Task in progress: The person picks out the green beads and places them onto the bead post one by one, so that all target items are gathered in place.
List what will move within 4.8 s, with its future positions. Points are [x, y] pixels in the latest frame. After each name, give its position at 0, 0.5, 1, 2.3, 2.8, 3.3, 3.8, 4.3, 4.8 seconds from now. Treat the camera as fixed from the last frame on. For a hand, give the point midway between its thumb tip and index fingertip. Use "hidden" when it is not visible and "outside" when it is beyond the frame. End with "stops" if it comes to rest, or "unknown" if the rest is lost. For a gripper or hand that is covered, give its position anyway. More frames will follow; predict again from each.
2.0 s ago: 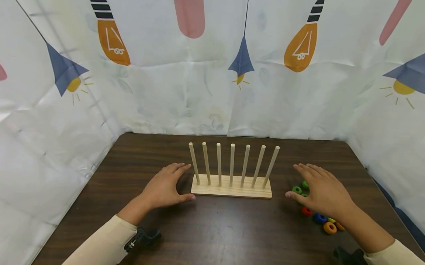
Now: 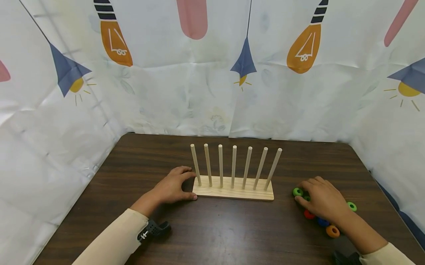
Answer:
green wooden bead: [298, 192] [298, 184] [300, 173] [300, 148] [296, 145] [292, 142] [287, 142] [281, 143] [274, 143]
right hand: [293, 196] [292, 187] [296, 176] [296, 152] [292, 148] [286, 146] [282, 145] [276, 147] [269, 147]

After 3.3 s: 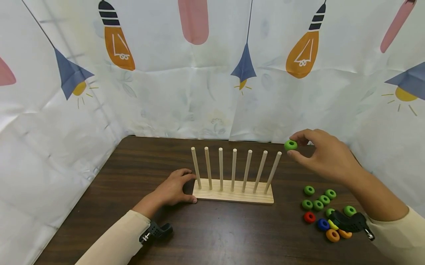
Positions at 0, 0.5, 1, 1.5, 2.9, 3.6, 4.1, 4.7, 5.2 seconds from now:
green wooden bead: [291, 146] [286, 145] [281, 146] [274, 146] [255, 147] [246, 146] [240, 147] [232, 146] [226, 146]
right hand: [286, 149] [281, 149] [275, 150] [268, 150] [249, 151] [241, 151] [235, 152] [226, 151] [220, 151]

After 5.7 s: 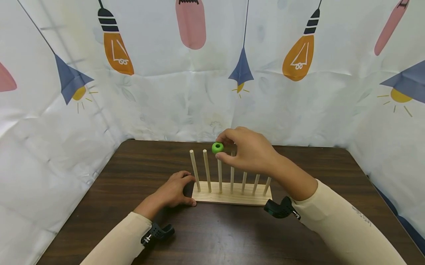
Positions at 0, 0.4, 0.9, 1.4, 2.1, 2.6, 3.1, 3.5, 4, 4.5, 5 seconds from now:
green wooden bead: [218, 148] [212, 148] [204, 148] [197, 147] [192, 148] [199, 189] stops
right hand: [212, 152] [205, 153] [197, 153] [190, 151] [184, 152] [185, 152] [215, 148] [242, 146] [262, 150] [278, 155] [287, 172]

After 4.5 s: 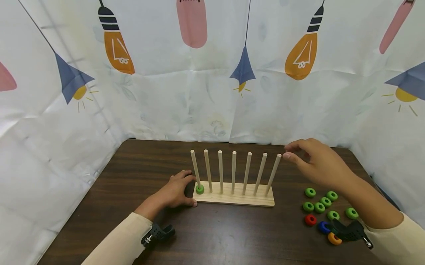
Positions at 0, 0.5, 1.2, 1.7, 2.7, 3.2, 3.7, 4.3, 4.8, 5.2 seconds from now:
green wooden bead: [308, 207] [308, 207] [308, 207] [308, 207] [308, 203] [302, 188] [303, 177] [297, 163] [293, 155] [291, 152]
right hand: [280, 155] [289, 172] [295, 195] [298, 206] [302, 208] [298, 192] [297, 181] [292, 166] [288, 157] [285, 155]

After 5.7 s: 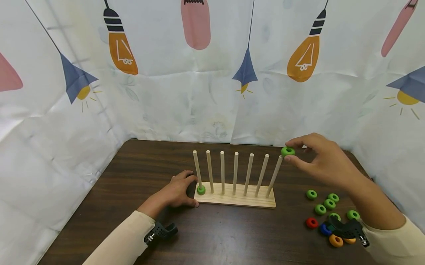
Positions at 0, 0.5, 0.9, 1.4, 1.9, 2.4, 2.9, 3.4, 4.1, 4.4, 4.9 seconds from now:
green wooden bead: [288, 152] [282, 152] [275, 152] [269, 152] [261, 153] [254, 152] [247, 151] [242, 151] [232, 150] [228, 150] [221, 150]
right hand: [281, 155] [276, 155] [270, 154] [262, 155] [254, 155] [247, 155] [240, 155] [235, 154] [224, 153] [220, 153] [213, 152]

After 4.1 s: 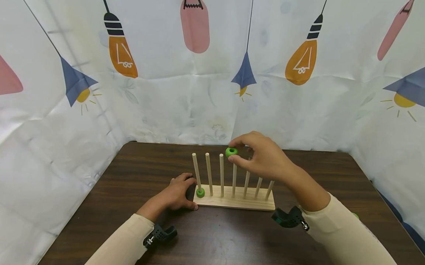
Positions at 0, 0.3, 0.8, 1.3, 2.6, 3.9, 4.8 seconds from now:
green wooden bead: [231, 152] [227, 152] [220, 152] [214, 151] [196, 151] [200, 189] [200, 189]
right hand: [224, 156] [219, 155] [212, 155] [204, 153] [186, 153] [209, 154] [263, 160]

